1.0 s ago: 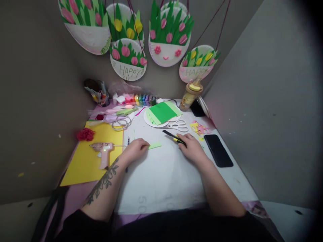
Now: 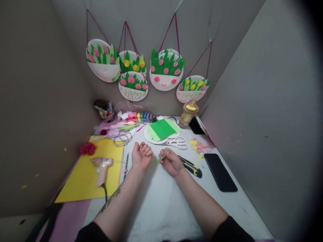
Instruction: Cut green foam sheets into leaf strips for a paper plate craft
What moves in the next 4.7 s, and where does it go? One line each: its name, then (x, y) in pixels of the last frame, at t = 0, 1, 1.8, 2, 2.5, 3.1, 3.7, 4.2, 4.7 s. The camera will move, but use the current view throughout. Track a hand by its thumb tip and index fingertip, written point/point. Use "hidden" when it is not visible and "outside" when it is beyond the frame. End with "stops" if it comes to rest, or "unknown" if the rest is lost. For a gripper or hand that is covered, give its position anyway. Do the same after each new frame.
light green foam strip: (163, 157) (161, 154) (156, 153) (160, 153) (158, 155) (155, 154) (150, 155) stops
left hand: (138, 141)/(143, 147) (155, 157)/(155, 160) (149, 154)/(148, 157) (152, 155)/(151, 157) (151, 155)/(150, 159) (147, 153)/(146, 155) (154, 156)/(151, 163) (147, 152)/(143, 155) (146, 150)/(142, 155)
right hand: (167, 153)/(167, 155) (156, 155)/(158, 159) (164, 152)/(165, 155) (158, 155)/(160, 157) (161, 153)/(163, 156) (163, 157)/(163, 158) (158, 159)/(158, 161) (158, 159)/(159, 162) (155, 160)/(157, 163)

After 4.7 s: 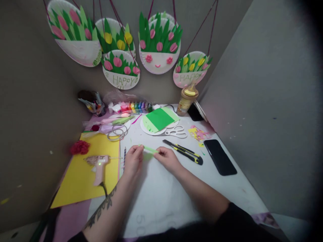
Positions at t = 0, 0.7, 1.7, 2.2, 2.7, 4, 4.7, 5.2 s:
white scissors: (173, 132) (173, 132) (170, 132) (179, 139) (157, 152) stops
light green foam strip: (150, 151) (150, 145) (138, 145) (132, 142) (135, 133) (139, 133) (142, 131) (142, 131)
left hand: (142, 145)/(139, 150) (142, 144)/(139, 143) (143, 147)/(140, 149) (139, 141)/(136, 142) (145, 134)/(136, 132) (148, 136)/(140, 131) (149, 136)/(142, 135) (149, 135)/(143, 136)
right hand: (154, 154)/(156, 156) (158, 149)/(160, 152) (178, 135)/(176, 133) (174, 146)/(178, 144) (155, 164)/(157, 159) (156, 165)/(158, 161) stops

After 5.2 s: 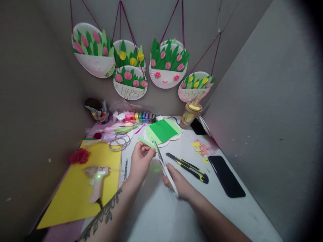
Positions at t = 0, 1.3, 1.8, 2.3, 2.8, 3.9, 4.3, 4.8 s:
light green foam strip: (148, 143) (150, 142) (152, 142) (152, 142) (152, 142) (153, 143) (155, 145) (156, 147)
left hand: (155, 148)/(149, 148) (155, 149)/(149, 145) (156, 150)/(155, 156) (157, 150)/(155, 156) (155, 150)/(154, 156) (155, 149)/(153, 154) (157, 150)/(154, 156) (157, 151)/(155, 156)

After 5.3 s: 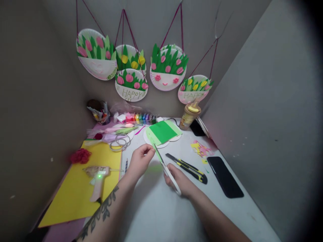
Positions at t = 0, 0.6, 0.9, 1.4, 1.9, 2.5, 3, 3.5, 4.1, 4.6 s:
white scissors: (166, 167) (166, 167) (166, 167) (166, 168) (166, 169) (166, 170) (177, 153) (186, 157) stops
light green foam strip: (156, 150) (157, 152) (157, 154) (158, 156) (157, 161) (153, 165) (154, 153) (156, 153) (157, 152) (156, 159)
left hand: (155, 149)/(153, 154) (156, 151)/(155, 155) (153, 149)/(153, 153) (156, 151)/(154, 155) (155, 154)/(152, 158) (153, 157)/(151, 161) (152, 147)/(149, 150) (156, 149)/(152, 153) (158, 150)/(155, 153) (154, 150)/(152, 152)
right hand: (165, 182)/(168, 177) (165, 182)/(168, 178) (165, 182)/(169, 178) (165, 182)/(168, 178) (168, 184)/(170, 179) (170, 185)/(170, 179) (182, 160)/(182, 153) (159, 155)/(157, 159) (155, 153)/(156, 156) (155, 156)/(157, 160)

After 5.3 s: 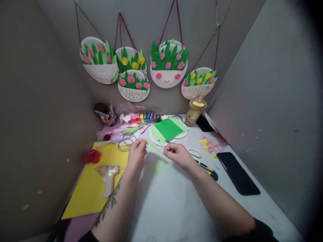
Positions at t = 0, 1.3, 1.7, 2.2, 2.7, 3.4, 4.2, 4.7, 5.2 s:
light green foam strip: (154, 146) (157, 144) (160, 145) (159, 148) (161, 148) (158, 145) hidden hidden hidden
left hand: (148, 141)/(146, 144) (153, 142)/(150, 146) (157, 143)/(154, 144) (155, 144)/(153, 149) (161, 146)/(156, 151) (151, 141)/(148, 147) (134, 136)/(134, 139) (135, 136)/(135, 139) (155, 166)/(157, 161)
right hand: (164, 152)/(164, 154) (163, 148)/(164, 147) (164, 147)/(165, 150) (163, 150)/(164, 152) (162, 149)/(163, 151) (165, 149)/(165, 151) (162, 140)/(163, 142) (165, 147)/(165, 150) (171, 168)/(168, 169)

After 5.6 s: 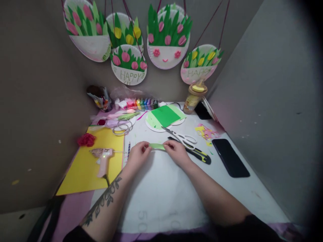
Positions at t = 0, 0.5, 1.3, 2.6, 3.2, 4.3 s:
left hand: (150, 148)/(151, 146) (153, 149)/(152, 152) (154, 153)/(154, 151) (156, 153)/(152, 156) (156, 152)/(150, 156) (159, 158)/(161, 152)
right hand: (165, 146)/(163, 147) (170, 146)/(169, 143) (164, 150)/(164, 146) (164, 149)/(167, 150) (164, 149)/(166, 151) (167, 145)/(174, 145)

